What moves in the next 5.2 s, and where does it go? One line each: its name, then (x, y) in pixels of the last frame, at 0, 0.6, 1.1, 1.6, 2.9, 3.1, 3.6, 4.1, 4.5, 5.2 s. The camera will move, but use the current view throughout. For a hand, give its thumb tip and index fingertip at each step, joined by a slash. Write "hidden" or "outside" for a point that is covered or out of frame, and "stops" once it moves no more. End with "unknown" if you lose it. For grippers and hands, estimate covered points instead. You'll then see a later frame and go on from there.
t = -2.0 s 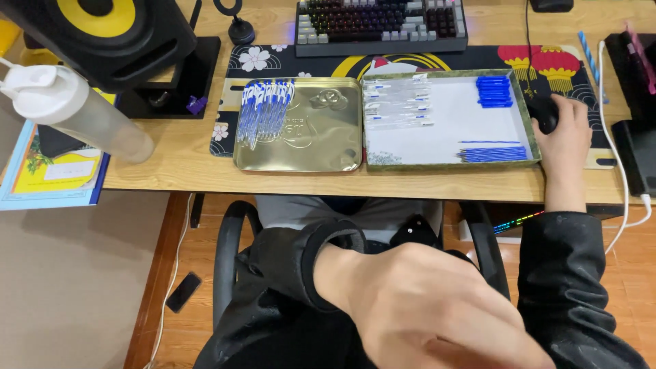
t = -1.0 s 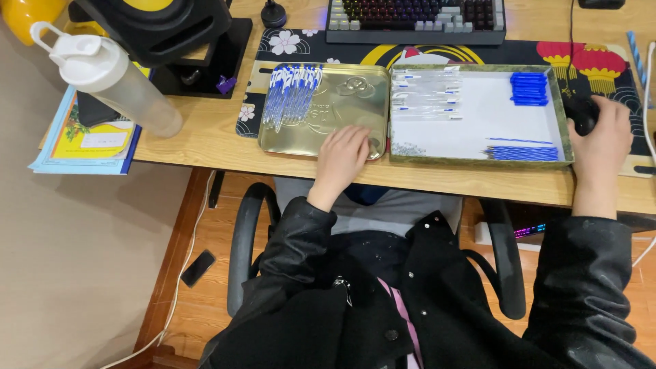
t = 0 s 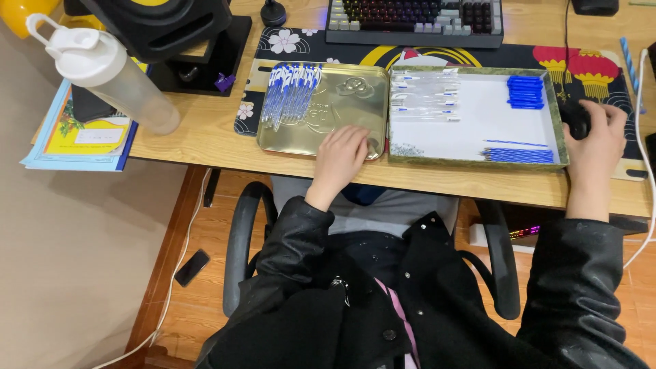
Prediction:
clear pen barrel with white clip: (426, 119) (426, 119) (426, 119) (427, 118) (387, 140) stops
left hand: (364, 142)/(370, 133) (367, 142)/(373, 135) (368, 140)/(371, 133) (366, 140)/(370, 132) (384, 143)/(389, 133) stops
right hand: (566, 126)/(581, 104) (588, 119)/(613, 93) (470, 119)/(468, 112) (458, 127)/(457, 115) (425, 142)/(423, 131) (416, 144)/(413, 133) (409, 144)/(405, 139) (498, 128)/(508, 142) (518, 111)/(520, 114) (401, 140)/(401, 136)

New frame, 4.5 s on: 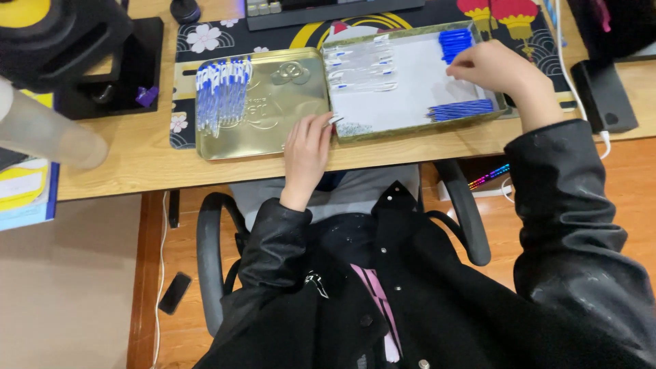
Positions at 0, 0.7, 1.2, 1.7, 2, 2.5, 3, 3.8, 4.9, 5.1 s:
clear pen barrel with white clip: (332, 121) (326, 123) (323, 125) (328, 132) (331, 137) (329, 135) (333, 136) (337, 136) (290, 98) (293, 102)
left hand: (329, 130)/(330, 116) (327, 131)/(327, 117) (325, 131)/(328, 118) (335, 134)/(333, 120) (340, 140)/(337, 127) (337, 139)/(337, 124) (341, 139)/(341, 123) (342, 141)/(340, 125) (274, 83)/(268, 74) (279, 86)/(271, 77)
right hand: (450, 70)/(452, 72) (345, 122)/(344, 118) (353, 124)/(357, 117) (353, 125)/(346, 118) (350, 133)/(347, 127) (382, 109)/(377, 100) (377, 128)/(373, 121) (388, 118)/(384, 113) (457, 67)/(468, 68) (454, 64)/(463, 66)

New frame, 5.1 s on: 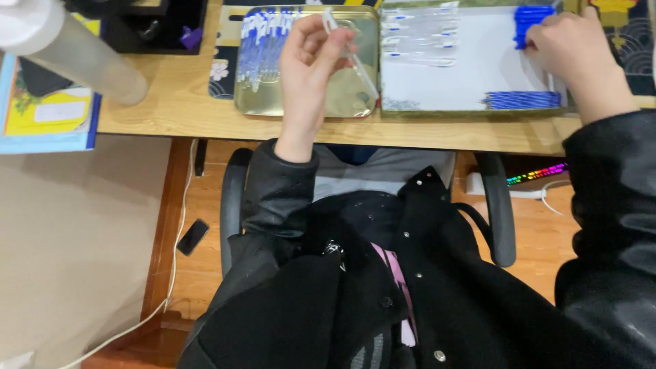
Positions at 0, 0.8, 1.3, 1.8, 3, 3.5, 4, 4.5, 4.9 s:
clear pen barrel with white clip: (352, 56) (367, 90) (398, 101) (391, 123) (402, 132) (398, 128) (403, 130) (397, 127) (389, 102)
thin blue ink refill: hidden (531, 92) (476, 91) (462, 110) (436, 115) hidden hidden hidden hidden
blue pen plunger: hidden hidden hidden hidden hidden hidden hidden (526, 53) (441, 69)
left hand: (340, 36)/(331, 26) (372, 72)/(366, 58) (412, 106)/(420, 98) (413, 124)/(413, 118) (419, 131)/(425, 113) (413, 127)/(420, 118) (419, 131)/(425, 124) (410, 126)/(419, 118) (400, 102)/(412, 87)
right hand: (527, 43)/(537, 46) (528, 92)/(526, 96) (483, 95)/(472, 94) (459, 116)/(459, 106) (431, 117)/(430, 121) (525, 54)/(532, 65) (530, 44)/(532, 54) (506, 47)/(502, 39) (458, 59)/(455, 54)

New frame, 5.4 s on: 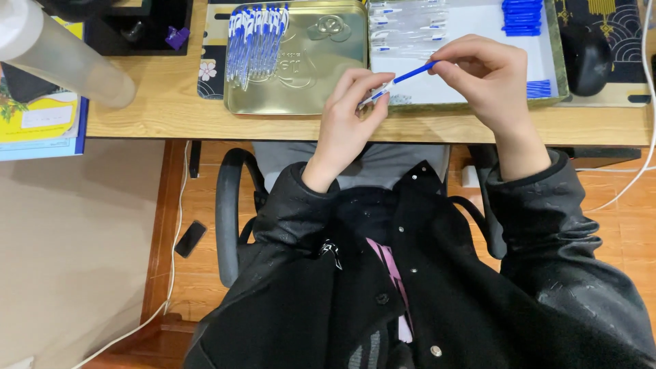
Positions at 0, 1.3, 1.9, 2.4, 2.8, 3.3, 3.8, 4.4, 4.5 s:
clear pen barrel with white clip: (373, 96) (388, 95) (383, 95) (370, 97) (366, 92) (364, 98) (265, 15) hidden hidden
blue pen plunger: (414, 73) (411, 93) (403, 92) (390, 93) (386, 85) (384, 93) outside hidden hidden
left hand: (386, 94)/(393, 78) (391, 97)/(379, 64) (388, 102)/(371, 84) (380, 104)/(365, 87) (369, 101)/(355, 95) (376, 105)/(357, 80) (262, 30)/(256, 19) (255, 25)/(249, 15) (266, 19)/(260, 17)
right hand: (433, 62)/(434, 61) (417, 94)/(417, 87) (411, 114)/(408, 86) (405, 113)/(394, 90) (404, 113)/(402, 80) (403, 112)/(394, 86) (402, 110)/(403, 74) (402, 113)/(394, 91) (400, 111)/(389, 97)

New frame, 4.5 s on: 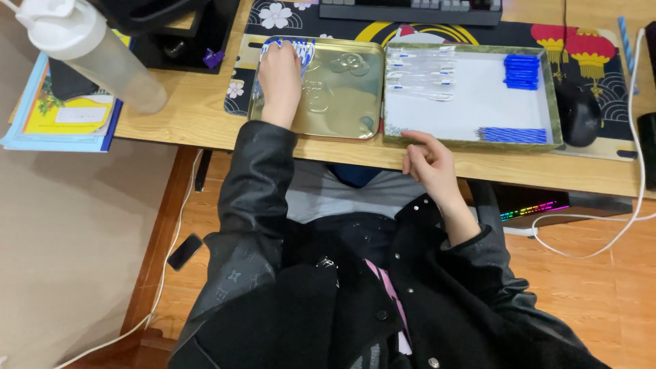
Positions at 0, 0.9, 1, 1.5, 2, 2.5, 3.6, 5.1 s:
clear pen barrel with white clip: (420, 93) (421, 89) (423, 87) (378, 103) (379, 102) (379, 102) (377, 100) (378, 107)
left hand: (296, 57)/(291, 55) (393, 139)/(391, 111) (395, 139)/(392, 106) (373, 107)/(370, 100) (376, 107)/(371, 102) (376, 108)/(371, 103) (376, 109)/(370, 103) (382, 112)/(378, 105)
right hand: (409, 146)/(400, 133) (445, 96)/(445, 89) (442, 98)/(441, 90) (413, 98)/(405, 103) (389, 115)/(392, 108) (387, 118)/(394, 111) (403, 109)/(404, 103) (395, 105)/(396, 96)

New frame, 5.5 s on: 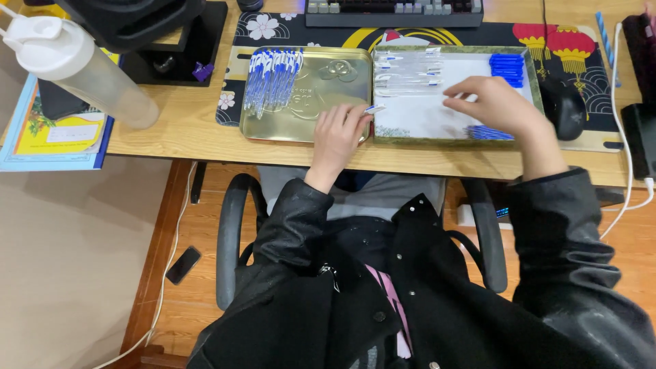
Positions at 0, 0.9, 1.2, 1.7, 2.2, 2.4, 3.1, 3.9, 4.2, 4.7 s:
clear pen barrel with white clip: (369, 111) (370, 110) (371, 109) (369, 111) (370, 113) (367, 114) (374, 121) (378, 118) (383, 120) (382, 122)
thin blue ink refill: hidden hidden hidden (506, 128) (489, 96) (468, 85) (450, 93) (373, 119) (378, 121) (378, 124)
left hand: (370, 117)/(365, 110) (372, 116)/(368, 106) (371, 115)/(369, 107) (370, 115)/(368, 108) (369, 118)/(367, 111) (368, 118)/(366, 110) (380, 125)/(378, 116) (380, 122)/(380, 114) (385, 123)/(385, 116) (384, 128)/(383, 119)
right hand: (445, 103)/(444, 97) (501, 86)/(498, 81) (513, 78)/(512, 84) (501, 129)/(502, 131) (493, 99)/(493, 105) (472, 87)/(457, 89) (453, 88)/(455, 86) (441, 103)/(438, 99) (522, 87)/(529, 96) (510, 88)/(517, 99)

